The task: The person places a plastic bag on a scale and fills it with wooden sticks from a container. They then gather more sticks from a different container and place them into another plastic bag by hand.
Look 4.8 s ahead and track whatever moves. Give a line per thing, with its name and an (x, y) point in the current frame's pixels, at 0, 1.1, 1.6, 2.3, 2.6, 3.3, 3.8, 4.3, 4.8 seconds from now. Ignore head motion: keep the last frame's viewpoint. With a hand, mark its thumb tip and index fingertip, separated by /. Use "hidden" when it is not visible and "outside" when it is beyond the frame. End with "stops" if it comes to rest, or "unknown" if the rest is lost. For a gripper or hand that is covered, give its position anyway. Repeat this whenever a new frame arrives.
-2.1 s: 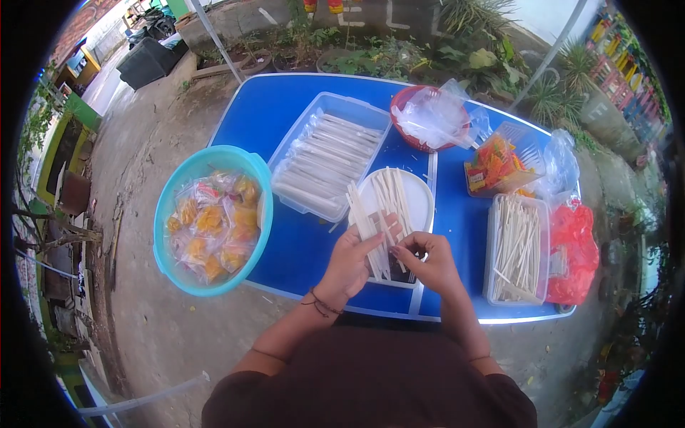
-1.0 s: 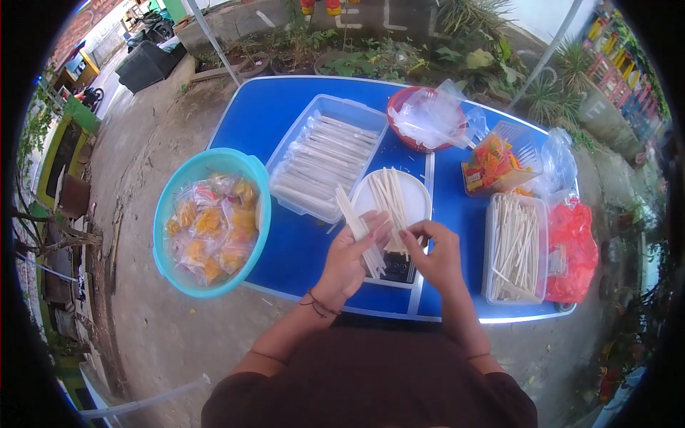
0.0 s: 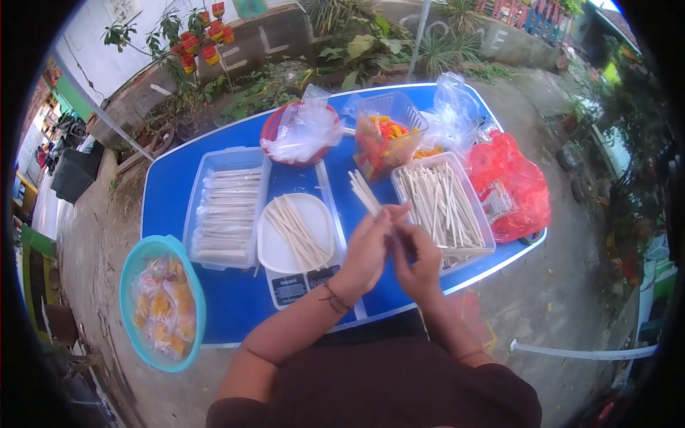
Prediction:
clear plastic bag: hidden hidden hidden hidden (319, 146) (289, 278) (275, 295) stops
left hand: (387, 214)/(402, 209) (297, 262)/(298, 253) (291, 262)/(289, 253) (293, 235)/(292, 221) (319, 207)/(316, 180) (279, 251)/(279, 242) (282, 279)/(281, 266) (292, 286)/(290, 271) (296, 296)/(290, 279)
right hand: (396, 240)/(397, 226) (332, 251)/(326, 238) (305, 246)/(299, 237) (341, 176)/(336, 169) (343, 169)/(334, 157) (307, 232)/(309, 221) (279, 258)/(276, 250) (286, 267)/(283, 260) (293, 280)/(286, 277)

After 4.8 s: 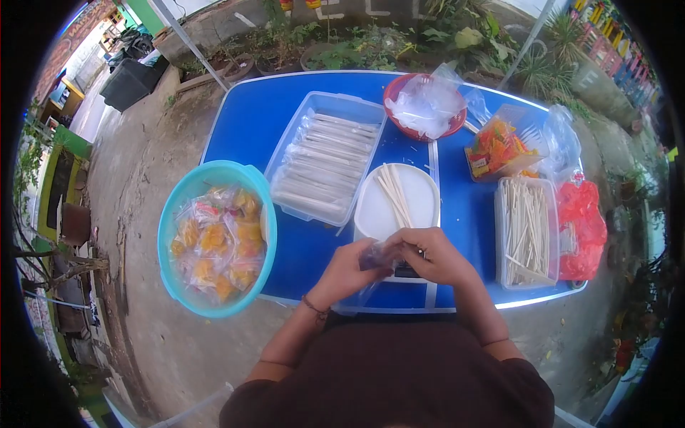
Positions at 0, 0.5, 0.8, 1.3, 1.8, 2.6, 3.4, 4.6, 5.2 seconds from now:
clear plastic bag: (370, 267) (368, 274) (369, 272) (375, 242) (388, 255) (372, 254) (374, 262) (365, 254) (372, 242)
bunch of pale wooden sticks: (395, 197) (395, 197) (395, 193) (405, 197) (400, 208) (469, 185) (423, 213) (396, 205) (397, 195)
left hand: (390, 271)/(384, 252) (384, 256)/(384, 252) (379, 250)/(380, 250) (377, 227)/(382, 226) (394, 260)/(396, 251) (386, 244)/(386, 239) (384, 250)/(392, 247) (367, 239)/(374, 233) (373, 228)/(382, 224)
right hand: (397, 256)/(392, 251) (406, 215)/(412, 209) (397, 207)/(409, 204) (412, 201)/(416, 198) (398, 230)/(398, 213) (443, 192)/(441, 189) (413, 223)/(407, 211) (413, 219)/(417, 211) (412, 211)/(415, 208)

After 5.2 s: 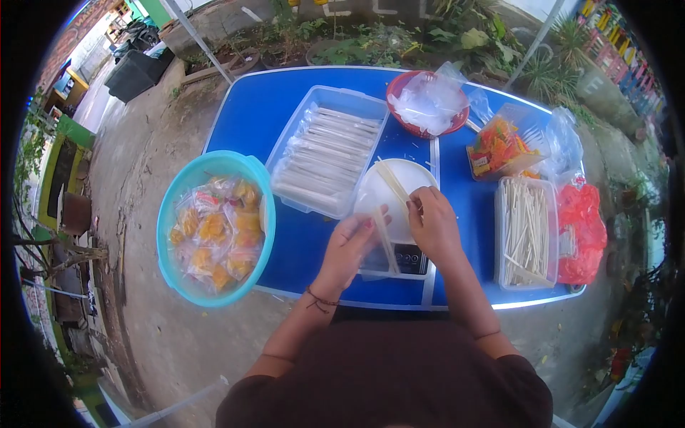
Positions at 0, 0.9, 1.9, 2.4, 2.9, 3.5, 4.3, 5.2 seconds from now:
clear plastic bag: (370, 235) (392, 251) (377, 232) (388, 249) (387, 251) (389, 251) (386, 245) (369, 237)
bunch of pale wooden sticks: (397, 189) (409, 199) (469, 181) (467, 204) (423, 222) (423, 230) (398, 246) (382, 232)
left hand: (372, 221)/(381, 218) (395, 252)/(404, 239) (381, 242)/(383, 235) (393, 258)/(393, 252) (391, 256)/(395, 248) (392, 254)/(395, 247) (385, 248)/(389, 239) (372, 229)/(380, 227)
right hand: (412, 206)/(414, 203) (408, 213)/(409, 203) (446, 190)/(443, 181) (452, 214)/(445, 203) (415, 235)/(413, 199) (428, 217)/(440, 201) (426, 227)/(427, 215) (405, 213)/(416, 207)

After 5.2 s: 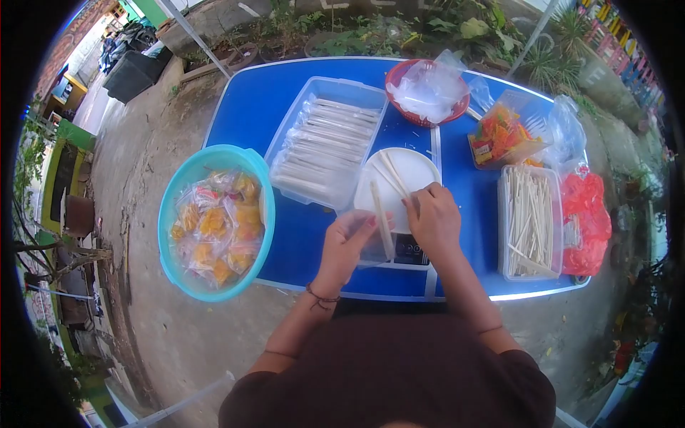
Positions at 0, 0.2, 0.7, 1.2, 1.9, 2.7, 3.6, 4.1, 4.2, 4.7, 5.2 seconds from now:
clear plastic bag: (369, 227) (367, 224) (383, 218) (387, 219) (400, 224) (359, 218) (349, 217) (359, 223) (362, 224) (381, 212) (389, 225)
bunch of pale wooden sticks: (382, 221) (382, 219) (399, 207) (468, 163) (442, 201) (375, 223) (366, 223) (375, 227) (379, 228) (398, 212) (480, 163)
left hand: (372, 219)/(381, 217) (371, 215)/(381, 211) (386, 208)/(394, 203) (390, 228)/(391, 225) (399, 246)/(396, 239) (369, 223)/(373, 214) (356, 217)/(365, 205) (364, 220)/(373, 207) (367, 220)/(376, 206) (388, 224)/(397, 211) (393, 235)/(395, 231)
right hand: (407, 203)/(417, 197) (408, 200)/(416, 201) (408, 203)/(411, 202) (457, 172)/(457, 170) (455, 184)/(446, 165) (414, 192)/(422, 189) (405, 207)/(405, 196) (403, 206)/(404, 183) (405, 203)/(406, 181) (405, 205)/(404, 193) (468, 175)/(471, 161)

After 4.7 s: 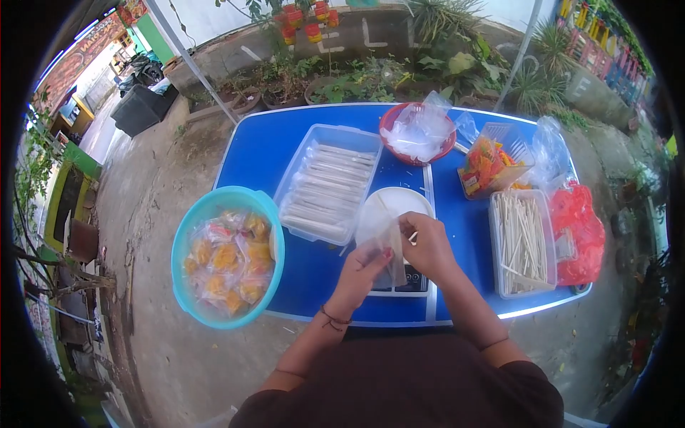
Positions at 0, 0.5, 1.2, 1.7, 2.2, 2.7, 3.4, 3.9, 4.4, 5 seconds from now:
clear plastic bag: (380, 244) (387, 255) (391, 259) (393, 260) (367, 256) (372, 261) (395, 259) (389, 265) (400, 267) (399, 273)
bunch of pale wooden sticks: (395, 243) (459, 192) (423, 227) (402, 261) (378, 256) (384, 260) (403, 266) (396, 271) (406, 274) (402, 284)
left hand: (386, 254)/(394, 242) (391, 264)/(393, 260) (386, 255)/(398, 254) (384, 250)/(400, 252) (349, 236)/(372, 233) (374, 247)/(379, 236) (394, 271)/(400, 259) (385, 256)/(398, 255) (395, 276)/(400, 269) (398, 291)/(400, 279)
right hand: (401, 237)/(399, 226) (449, 203)/(451, 191) (438, 207)/(434, 192) (427, 225)/(417, 211) (412, 244)/(420, 243) (409, 235)/(413, 231) (433, 213)/(433, 195) (414, 241)/(413, 236) (423, 241)/(427, 238) (446, 228)/(450, 218)

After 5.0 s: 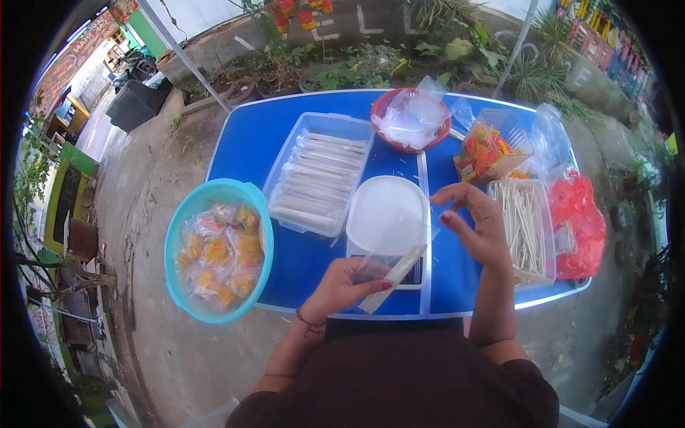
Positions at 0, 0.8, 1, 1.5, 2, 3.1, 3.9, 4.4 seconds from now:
clear plastic bag: (390, 266) (379, 246) (370, 228) (365, 216) (381, 222) (368, 222) stops
bunch of pale wooden sticks: (393, 278) (387, 247) (380, 230) (380, 212) (393, 216) (378, 217) stops
left hand: (388, 286)/(390, 273) (382, 260)/(380, 248) (378, 244)/(374, 232) (382, 227)/(371, 213) (391, 224)/(383, 213) (376, 225)/(376, 216) (364, 221)/(372, 216) (346, 214)/(357, 202)
right hand: (437, 221)/(442, 210) (395, 238)/(396, 211) (371, 273)/(377, 244) (403, 252)/(406, 229) (413, 250)/(414, 237) (407, 253)/(400, 234) (406, 249)/(401, 236) (409, 253)/(405, 240)

